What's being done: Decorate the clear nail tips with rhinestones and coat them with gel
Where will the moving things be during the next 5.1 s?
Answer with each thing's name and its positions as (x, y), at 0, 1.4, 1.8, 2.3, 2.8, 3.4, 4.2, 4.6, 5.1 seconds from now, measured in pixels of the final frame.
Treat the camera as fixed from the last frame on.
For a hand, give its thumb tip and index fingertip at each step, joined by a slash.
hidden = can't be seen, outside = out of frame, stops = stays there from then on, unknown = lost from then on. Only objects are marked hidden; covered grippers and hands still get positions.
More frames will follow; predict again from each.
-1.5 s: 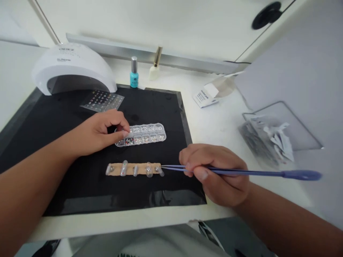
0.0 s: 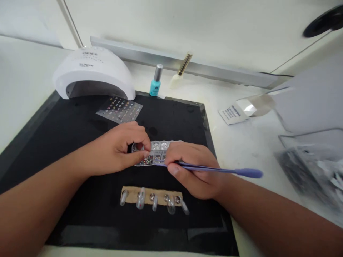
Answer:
blue tweezers: (214, 170) (226, 159) (226, 144) (221, 146) (214, 149) (210, 149) (226, 172) (226, 165) (228, 173)
clear rhinestone compartment box: (158, 153) (162, 153) (164, 152) (165, 152) (162, 154) stops
left hand: (172, 151)/(171, 159) (173, 150)/(174, 159) (173, 159)/(175, 166) (173, 162)/(174, 170) (178, 162)/(176, 162) (179, 158)/(174, 162) (177, 147)/(175, 155) stops
right hand: (193, 164)/(194, 172) (203, 162)/(205, 172) (210, 150)/(214, 163) (209, 154)/(213, 168) (206, 158)/(209, 169) (201, 159)/(207, 170) (198, 167)/(199, 174) (197, 160)/(199, 169) (198, 165)/(197, 172)

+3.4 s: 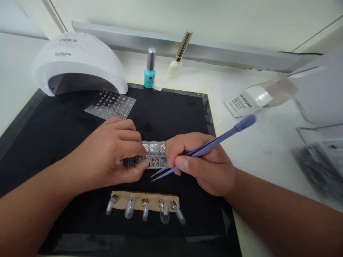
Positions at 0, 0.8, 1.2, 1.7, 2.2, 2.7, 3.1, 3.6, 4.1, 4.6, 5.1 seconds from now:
blue tweezers: (205, 148) (224, 177) (224, 168) (226, 177) (223, 191) (218, 194) (223, 165) (209, 152) (218, 164) (219, 165) (221, 171)
left hand: (173, 157)/(168, 162) (170, 146)/(168, 155) (169, 146)/(169, 154) (170, 146)/(170, 155) (172, 146)/(170, 157) (172, 146)/(170, 155) (169, 148)/(171, 155) (166, 146)/(169, 154) (171, 147)/(171, 156) stops
right hand: (193, 161)/(201, 173) (190, 170)/(192, 178) (190, 161)/(191, 171) (191, 166)/(191, 174) (186, 167)/(190, 179) (182, 164)/(184, 175) (180, 158)/(185, 171) (183, 159)/(188, 173) (188, 162)/(190, 172) (185, 166)/(187, 174) (185, 169)/(186, 175)

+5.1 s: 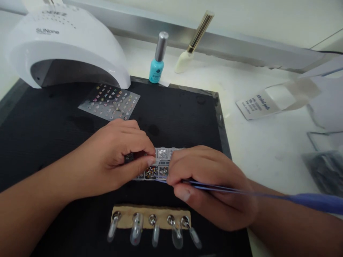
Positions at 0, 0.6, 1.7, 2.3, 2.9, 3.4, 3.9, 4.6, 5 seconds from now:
blue tweezers: (247, 193) (245, 205) (246, 209) (246, 211) (247, 209) (267, 230) hidden (317, 243) (304, 246)
clear rhinestone compartment box: (158, 164) (158, 163) (158, 163) (158, 163) (158, 163) (150, 167) (138, 163) (152, 165) (156, 166)
left hand: (179, 156)/(178, 166) (179, 157)/(177, 166) (180, 158)/(177, 166) (179, 155)/(179, 165) (180, 155)/(178, 163) (178, 154)/(176, 163) (175, 155)/(173, 157) (173, 157)/(173, 165) (175, 157)/(174, 165)
right hand: (198, 187)/(198, 192) (196, 188)/(194, 190) (197, 188)/(195, 193) (199, 189)/(197, 195) (204, 192)/(200, 193) (218, 208)/(210, 209) unknown

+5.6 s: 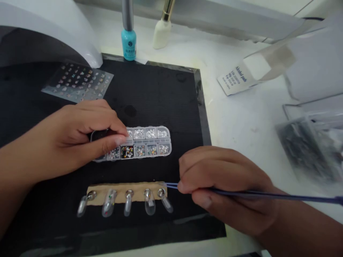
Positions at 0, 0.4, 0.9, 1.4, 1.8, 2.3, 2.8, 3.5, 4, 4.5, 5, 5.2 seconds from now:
blue tweezers: (252, 195) (246, 201) (245, 193) (249, 195) (250, 194) (249, 190) (247, 190) (249, 191) (249, 191) (250, 183) (282, 216) hidden
clear rhinestone compartment box: (133, 143) (134, 144) (134, 143) (135, 144) (135, 144) (135, 145) (135, 144) (135, 144) (135, 145) (133, 144) (126, 145) (124, 145)
right hand: (221, 194)/(206, 195) (207, 195)/(204, 197) (210, 194)/(204, 195) (207, 192)/(209, 202) (208, 193)/(205, 199) (210, 194)/(207, 199) (208, 191)/(203, 194) (207, 195)/(204, 197) (207, 198)/(204, 199) (227, 202)/(218, 202) (234, 238)/(225, 235) unknown

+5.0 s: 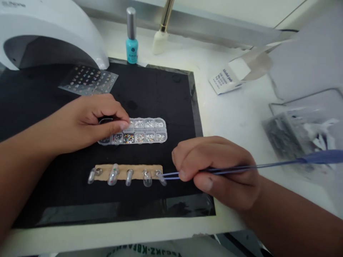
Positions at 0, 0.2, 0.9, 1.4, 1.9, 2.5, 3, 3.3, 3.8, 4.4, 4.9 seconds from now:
blue tweezers: (249, 167) (253, 170) (258, 160) (246, 163) (246, 164) (261, 165) (256, 194) (250, 216) (258, 235) (267, 197) hidden
clear rhinestone compartment box: (133, 131) (132, 132) (131, 130) (133, 130) (135, 131) (134, 131) (134, 131) (134, 131) (132, 130) (130, 129) (127, 127)
right hand: (216, 183)/(212, 190) (218, 187)/(211, 193) (220, 173)/(216, 181) (210, 170)/(219, 187) (208, 174)/(215, 186) (213, 169)/(218, 183) (215, 190)/(209, 190) (213, 202)/(209, 199) (213, 212)/(208, 209) (222, 192)/(225, 207) unknown

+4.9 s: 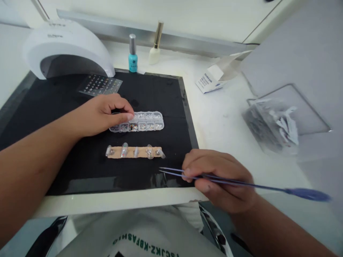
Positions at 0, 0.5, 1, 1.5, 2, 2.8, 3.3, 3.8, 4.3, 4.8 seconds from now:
blue tweezers: (238, 183) (216, 168) (214, 169) (213, 169) (213, 169) (213, 170) (222, 166) (231, 137) stops
left hand: (158, 116)/(157, 120) (123, 164)/(133, 144) (138, 154)/(136, 152) (140, 151)/(135, 151) (140, 153)/(136, 150) (140, 151)/(135, 151) (141, 152)/(138, 152) (138, 159)/(146, 138) (169, 153)/(170, 143) (177, 152)/(179, 147)
right hand: (225, 189)/(213, 184) (203, 168)/(196, 167) (202, 171)/(194, 169) (198, 167)/(191, 165) (198, 168)/(191, 166) (197, 167)/(190, 165) (213, 167)/(203, 165) (209, 139)/(202, 142) (218, 137)/(207, 142) (207, 143)/(205, 147)

